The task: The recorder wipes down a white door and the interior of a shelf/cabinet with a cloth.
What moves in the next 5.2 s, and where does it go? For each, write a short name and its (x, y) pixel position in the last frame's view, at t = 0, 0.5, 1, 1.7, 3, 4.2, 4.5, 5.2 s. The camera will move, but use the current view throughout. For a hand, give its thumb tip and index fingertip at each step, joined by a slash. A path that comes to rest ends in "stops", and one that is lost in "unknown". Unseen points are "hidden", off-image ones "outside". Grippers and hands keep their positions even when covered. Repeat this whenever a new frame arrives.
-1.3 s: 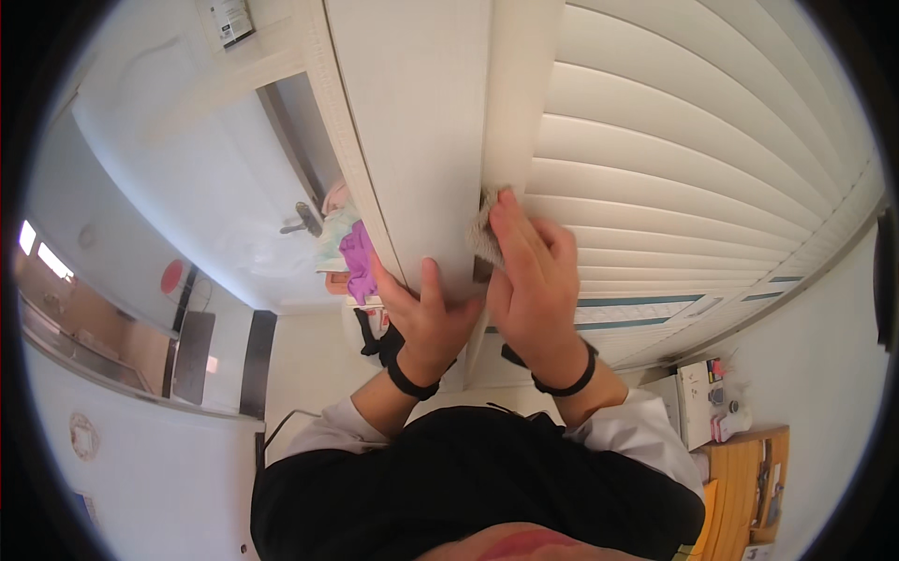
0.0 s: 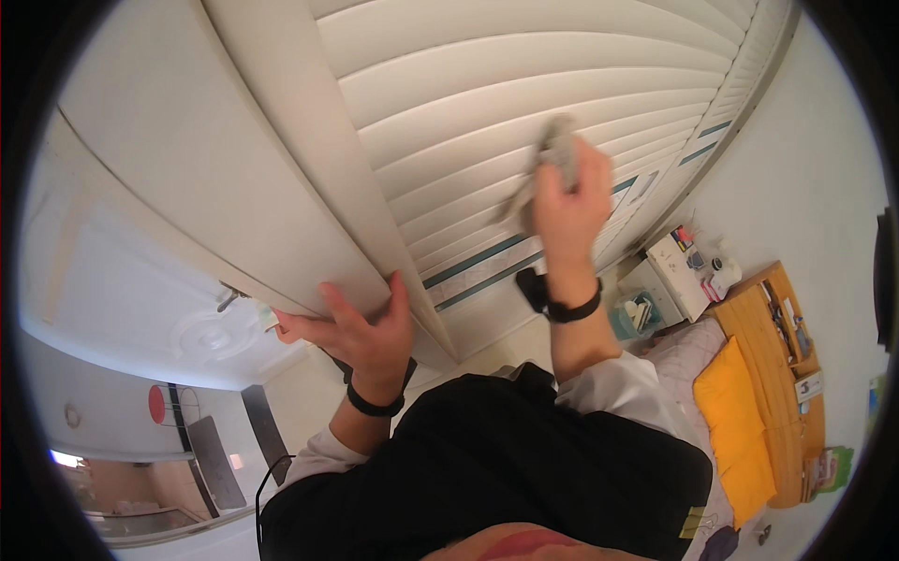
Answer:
grey cleaning cloth: (545, 171) (595, 176) (462, 237) (688, 111) (711, 110) (722, 73) (685, 96) (691, 105)
left hand: (394, 276)/(322, 273) (389, 279)/(320, 280) (365, 292)/(293, 296) (582, 194)/(583, 146) (576, 178)/(574, 132) (582, 176)/(579, 133) (586, 175)/(581, 130) (591, 168)/(571, 125)
right hand: (552, 168)/(572, 139) (605, 161)/(620, 139) (468, 249)/(452, 214) (684, 113)/(694, 85) (701, 102)/(722, 91) (710, 64)/(730, 48) (681, 106)/(693, 70) (684, 105)/(703, 86)

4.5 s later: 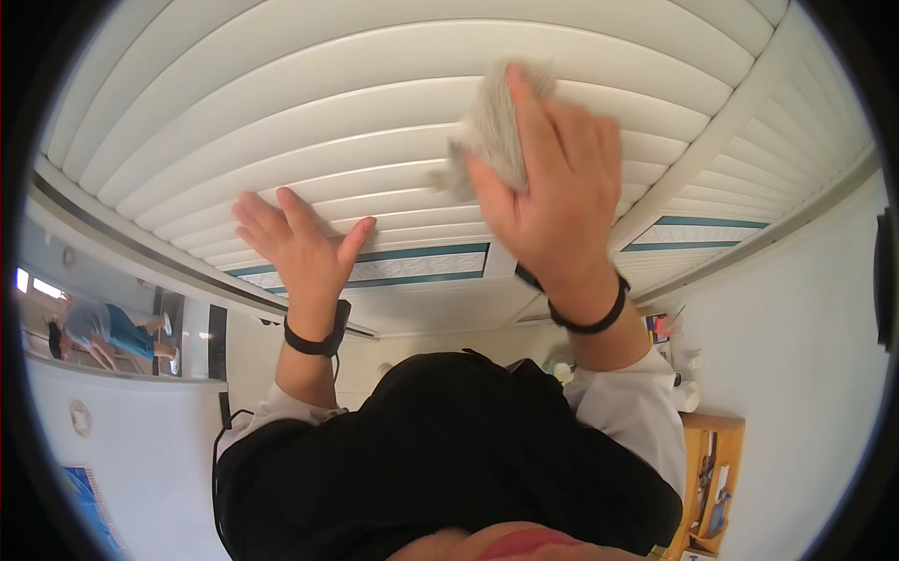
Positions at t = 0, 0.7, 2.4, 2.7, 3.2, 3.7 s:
grey cleaning cloth: (494, 129) (580, 149) (203, 208) (204, 213) (215, 243) (195, 260)
left hand: (374, 221)/(282, 185) (377, 214)/(289, 174) (178, 264)/(176, 239) (179, 264)/(178, 239) (152, 278)/(171, 243) (147, 276)/(166, 236)
right hand: (495, 148)/(529, 74) (561, 148)/(624, 119) (208, 222)/(191, 198) (209, 236)/(191, 214) (208, 268)/(198, 256) (189, 281)/(176, 269)

